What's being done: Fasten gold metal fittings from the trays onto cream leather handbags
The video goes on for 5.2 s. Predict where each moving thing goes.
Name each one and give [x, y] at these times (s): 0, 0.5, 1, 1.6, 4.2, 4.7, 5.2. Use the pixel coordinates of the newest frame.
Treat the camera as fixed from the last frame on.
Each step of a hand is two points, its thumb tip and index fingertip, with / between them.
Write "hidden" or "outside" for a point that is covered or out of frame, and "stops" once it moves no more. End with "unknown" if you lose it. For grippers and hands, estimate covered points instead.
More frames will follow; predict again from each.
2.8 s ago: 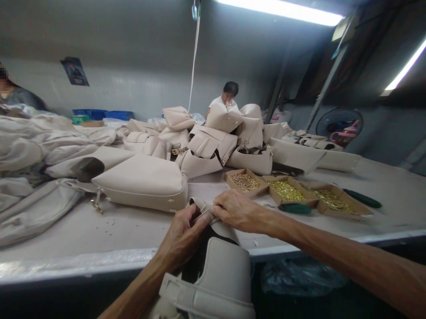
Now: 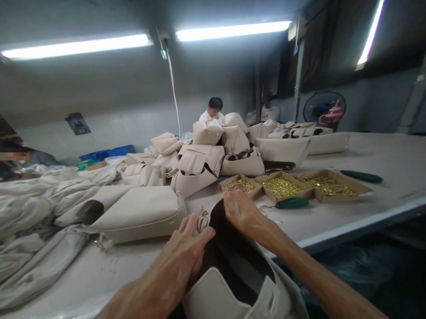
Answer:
cream leather handbag: [236, 275] [213, 273] [203, 259] [209, 248] hidden hidden hidden
left hand: [203, 241]/[210, 234] [180, 232]/[194, 217] [174, 224]/[188, 213] [187, 212]/[199, 206] unknown
right hand: [227, 203]/[224, 208] [200, 247]/[196, 242] unknown

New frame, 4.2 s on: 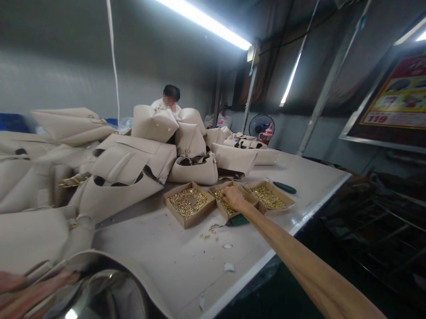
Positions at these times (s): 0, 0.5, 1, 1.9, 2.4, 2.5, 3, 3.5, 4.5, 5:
small gold metal fitting: hidden hidden [203, 194] [49, 269] [58, 264] [58, 266] [51, 268] hidden hidden hidden
right hand: [221, 198]/[223, 195] [219, 199]/[221, 195] [203, 194]/[203, 197] [65, 269]/[59, 278] [72, 266]/[62, 275] [67, 266]/[62, 274] [60, 270]/[51, 276] [87, 268]/[79, 273] [89, 281]/[76, 290] [94, 273]/[81, 282]

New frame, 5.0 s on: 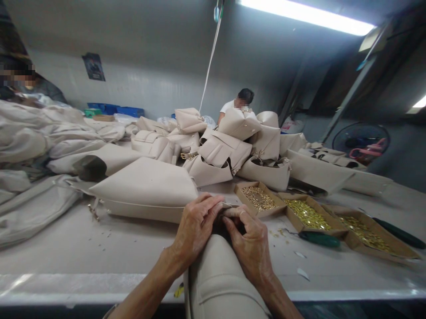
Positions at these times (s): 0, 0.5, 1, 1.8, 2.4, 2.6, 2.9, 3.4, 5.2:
cream leather handbag: [220, 276] [222, 275] [226, 287] [237, 252] [222, 302] [221, 310] outside outside hidden
left hand: [221, 203]/[228, 200] [221, 205]/[228, 202] [223, 208]/[228, 205] [297, 188]/[294, 180] [258, 218]/[254, 234] [260, 229]/[251, 238] [251, 238]/[239, 245] [269, 251]/[242, 253] unknown
right hand: [227, 217]/[222, 218] [225, 216]/[231, 222] [223, 217]/[231, 222] [290, 222]/[283, 200] [268, 252]/[259, 226] [258, 258]/[253, 232] [255, 273]/[247, 247] [251, 274]/[242, 250] [302, 210]/[298, 209]

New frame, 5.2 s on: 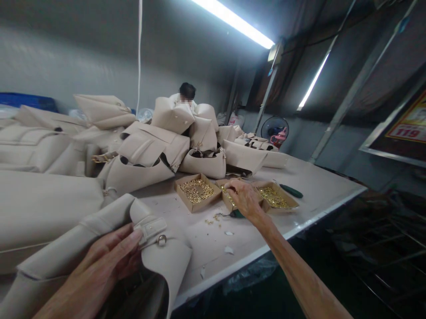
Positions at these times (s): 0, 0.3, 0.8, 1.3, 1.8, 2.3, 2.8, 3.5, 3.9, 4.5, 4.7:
cream leather handbag: hidden [107, 256] [104, 264] [94, 273] [84, 318] outside outside outside outside outside outside
small gold rivet cap: hidden hidden hidden hidden hidden [196, 217] [151, 220] [146, 224] hidden hidden hidden
right hand: [228, 190]/[225, 190] [201, 190]/[204, 189] [199, 190]/[202, 187] [193, 188]/[195, 184] [201, 227]/[199, 232] [197, 218]/[196, 220] [153, 221]/[150, 226] [148, 225]/[151, 230] [140, 222]/[150, 224] [142, 222]/[148, 226] [143, 221]/[151, 226]

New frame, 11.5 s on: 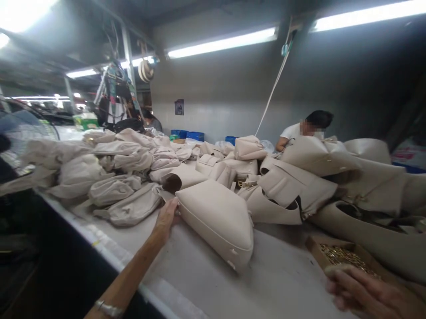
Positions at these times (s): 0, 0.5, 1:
left hand: [176, 198]/[180, 200] [183, 219]/[181, 212] unknown

